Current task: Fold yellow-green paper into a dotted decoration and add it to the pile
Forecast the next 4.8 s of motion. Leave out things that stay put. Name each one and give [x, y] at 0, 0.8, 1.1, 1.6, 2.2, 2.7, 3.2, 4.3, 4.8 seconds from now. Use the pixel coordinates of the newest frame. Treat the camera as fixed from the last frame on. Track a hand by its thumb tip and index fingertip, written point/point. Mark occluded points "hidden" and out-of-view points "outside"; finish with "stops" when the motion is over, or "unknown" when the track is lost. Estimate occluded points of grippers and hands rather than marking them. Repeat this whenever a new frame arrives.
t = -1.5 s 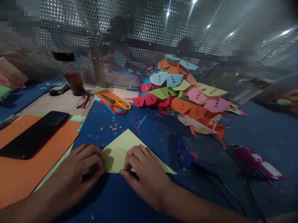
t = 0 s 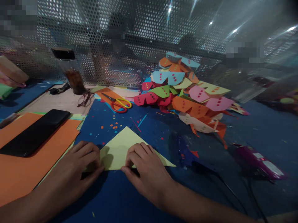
left hand: [102, 163]/[96, 170] [99, 163]/[95, 169] [96, 164]/[94, 169] [94, 162]/[91, 169] [91, 163]/[88, 169] [87, 164]/[81, 171] [82, 165]/[78, 171] [75, 167]/[71, 171] [73, 167]/[68, 174]

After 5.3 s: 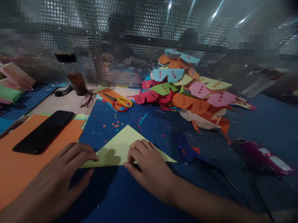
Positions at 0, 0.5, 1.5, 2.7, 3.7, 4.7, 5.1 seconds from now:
left hand: [91, 166]/[96, 158] [116, 161]/[113, 167] [116, 161]/[111, 167] [118, 162]/[111, 168] [120, 163]/[111, 168] [118, 163]/[111, 167] [117, 163]/[110, 167]
right hand: [126, 162]/[129, 163] [127, 161]/[129, 162] [133, 161]/[136, 162] [139, 160]/[141, 162] [155, 159]/[156, 162] [164, 159]/[165, 162] [170, 159]/[170, 162]

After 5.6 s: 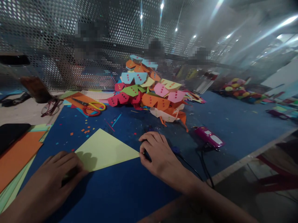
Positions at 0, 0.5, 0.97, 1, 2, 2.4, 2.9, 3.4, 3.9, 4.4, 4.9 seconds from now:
left hand: [85, 169]/[79, 174] [87, 171]/[79, 174] [88, 170]/[80, 174] [88, 169]/[80, 174] [88, 167]/[94, 170] [85, 173]/[98, 174] [82, 171]/[99, 171] [84, 172]/[101, 171] [84, 173]/[101, 171] [82, 172]/[101, 171] [85, 171]/[105, 167]
right hand: [144, 152]/[143, 154] [147, 151]/[143, 152] [131, 156]/[129, 157] [128, 157]/[126, 158] [104, 164]/[105, 161] [109, 162]/[107, 161] [120, 160]/[115, 159] [132, 157]/[124, 156] [140, 156]/[127, 156] [148, 156]/[130, 154] [112, 165]/[109, 165]

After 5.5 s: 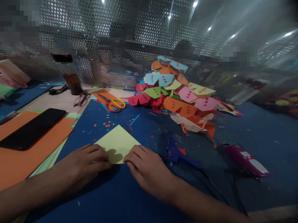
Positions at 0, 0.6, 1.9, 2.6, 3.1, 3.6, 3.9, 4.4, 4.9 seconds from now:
left hand: [100, 164]/[113, 168] [99, 162]/[108, 166] [105, 158]/[103, 163] [103, 159]/[101, 163] [100, 158]/[99, 162] [98, 159]/[96, 163] [97, 159]/[97, 162] stops

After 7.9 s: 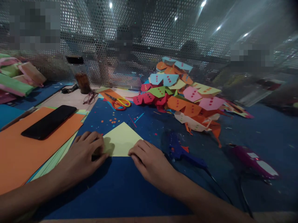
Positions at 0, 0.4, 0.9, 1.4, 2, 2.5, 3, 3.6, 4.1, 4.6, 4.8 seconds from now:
left hand: [107, 152]/[100, 154] [105, 151]/[100, 153] [102, 152]/[98, 155] [102, 151]/[98, 155] [105, 150]/[99, 154] [99, 150]/[98, 152] [94, 150]/[93, 154] [88, 150]/[86, 154] [83, 149]/[78, 154] [78, 150]/[75, 153] [76, 149]/[75, 151]

